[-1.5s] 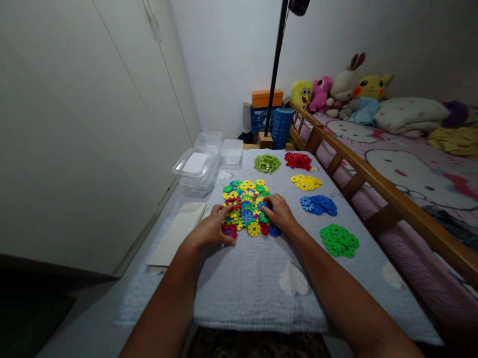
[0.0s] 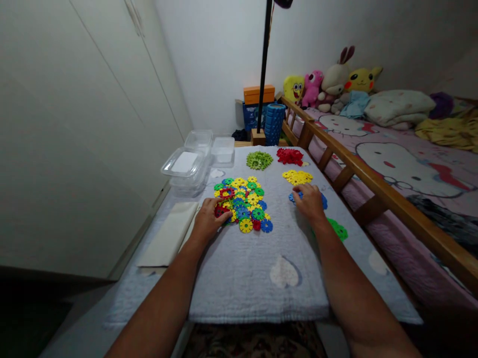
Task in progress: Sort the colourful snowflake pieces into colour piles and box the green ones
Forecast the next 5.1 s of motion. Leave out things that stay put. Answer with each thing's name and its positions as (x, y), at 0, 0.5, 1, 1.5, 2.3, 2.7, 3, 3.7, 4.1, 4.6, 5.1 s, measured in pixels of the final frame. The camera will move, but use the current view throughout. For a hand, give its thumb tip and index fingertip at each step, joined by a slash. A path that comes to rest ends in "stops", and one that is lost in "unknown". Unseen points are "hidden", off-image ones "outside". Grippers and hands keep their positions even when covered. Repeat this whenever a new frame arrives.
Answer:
green snowflake piece: (258, 214) (256, 215) (261, 212) (305, 207) (315, 226) hidden hidden hidden hidden hidden hidden
small red plastic piece: (257, 225) (257, 225) (257, 225) (257, 225) (257, 225) (257, 225) (258, 221) (276, 193) (297, 162) (296, 161) hidden
left hand: (229, 211)/(224, 201) (221, 210)/(224, 199) (219, 208)/(222, 201) (223, 209)/(224, 202) (224, 209)/(224, 203) (224, 209)/(224, 203) (225, 209)/(225, 204) (225, 205)/(225, 202) stops
right hand: (293, 193)/(291, 193) (259, 213)/(257, 210) (263, 211)/(265, 211) (304, 203)/(304, 204) (312, 216)/(310, 215) (257, 229)/(257, 222) (260, 228)/(258, 226) (274, 197)/(273, 195) (294, 166)/(295, 164) (294, 166)/(293, 164) unknown

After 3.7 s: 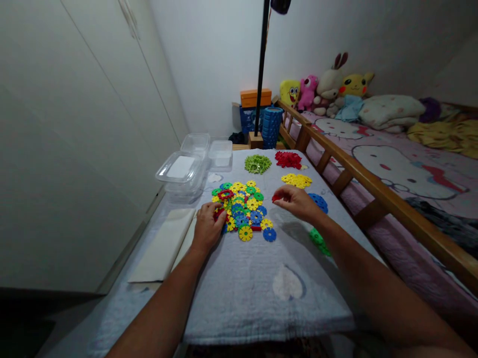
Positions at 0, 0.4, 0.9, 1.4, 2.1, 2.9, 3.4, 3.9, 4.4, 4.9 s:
small red plastic piece: (276, 198) (296, 165) (295, 165) hidden hidden hidden hidden hidden hidden hidden
red square frame piece: (226, 195) (226, 195) (226, 195) (226, 195) (227, 194) (292, 162) (301, 165) hidden hidden hidden
left hand: (224, 212)/(223, 208) (225, 210)/(224, 206) (225, 211)/(224, 207) (224, 211)/(224, 206) (213, 209)/(217, 201) (217, 209)/(218, 202) stops
right hand: (275, 202)/(274, 200) (294, 169)/(294, 167) (293, 169)/(292, 167) unknown

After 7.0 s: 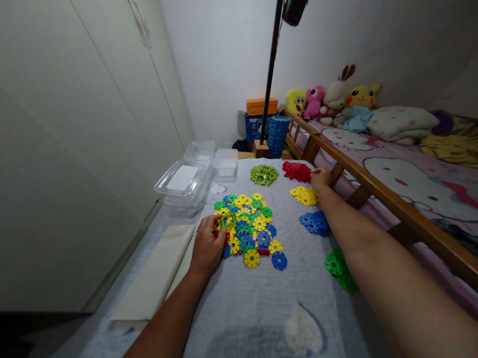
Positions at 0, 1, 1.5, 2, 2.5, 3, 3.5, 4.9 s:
lime green frame piece: (229, 221) (229, 221) (229, 221) (233, 211) (274, 178) (275, 179) (275, 180) hidden
red square frame piece: (226, 238) (226, 238) (226, 238) (226, 238) (223, 242) (223, 242) (220, 243) (294, 174)
left hand: (223, 229)/(223, 218) (221, 228)/(222, 219) (213, 221)/(216, 214) (213, 219)/(215, 215) (217, 222)/(217, 216) (219, 223)/(217, 216) (211, 216)/(215, 215) (210, 214)/(211, 213)

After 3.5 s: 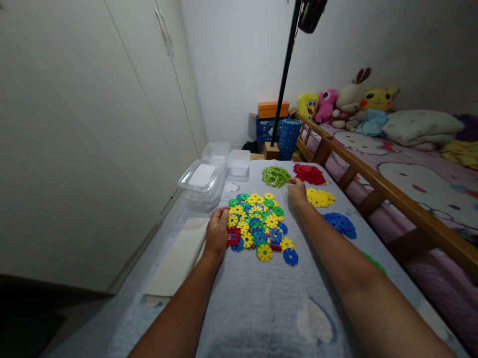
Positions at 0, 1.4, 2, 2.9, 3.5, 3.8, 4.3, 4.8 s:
red square frame piece: (233, 237) (305, 176) (310, 175) hidden hidden hidden hidden hidden
red connector stick: (276, 248) (276, 248) (276, 248) (275, 244) (269, 234) (267, 225) (270, 228) (268, 235)
left hand: (227, 210)/(230, 210) (227, 209)/(227, 208) (231, 210)/(228, 209) (232, 212)/(230, 209) (253, 235)/(250, 221) (255, 242)/(254, 228) (239, 224)/(238, 220) (245, 239)/(243, 233)
right hand: (288, 186)/(286, 180) (305, 180)/(308, 179) (313, 175)/(313, 173) (271, 248)/(266, 236) (268, 237)/(269, 236) (271, 231)/(273, 231) (276, 228)/(277, 227) (274, 241)/(274, 239)

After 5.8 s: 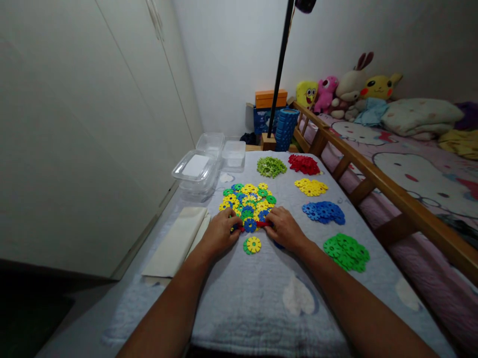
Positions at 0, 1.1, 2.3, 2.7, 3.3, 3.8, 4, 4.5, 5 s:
red connector stick: (262, 224) (290, 190) (311, 166) (303, 168) (301, 167) hidden hidden hidden hidden
red connector stick: (278, 209) (278, 209) (278, 209) (278, 209) (278, 209) (277, 207) (283, 191) hidden hidden
red connector stick: (238, 227) (250, 230) stops
left hand: (239, 230)/(243, 230) (232, 207)/(231, 203) (234, 213)/(234, 207) (234, 213)/(234, 207) (234, 213)/(234, 207) (235, 213)/(235, 207) (238, 215)/(238, 208) stops
right hand: (266, 225)/(267, 227) (293, 194)/(291, 192) (309, 166)/(309, 163) (303, 175)/(299, 171) (298, 175)/(294, 172) (281, 212)/(283, 214) (286, 198)/(288, 200) unknown

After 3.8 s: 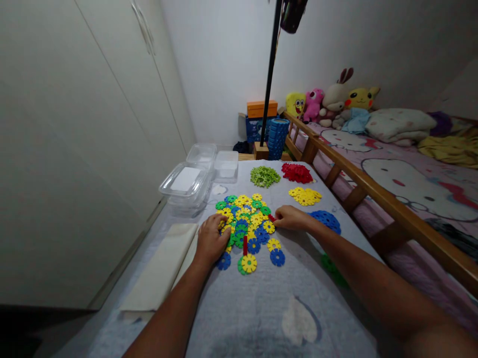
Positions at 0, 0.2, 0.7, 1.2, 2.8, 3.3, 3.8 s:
red connector stick: (272, 219) (278, 202) hidden hidden hidden hidden hidden
red connector stick: (245, 246) (245, 246) (245, 246) (245, 246) (295, 180) hidden hidden
right hand: (276, 223)/(278, 225) (281, 208)/(283, 211) unknown

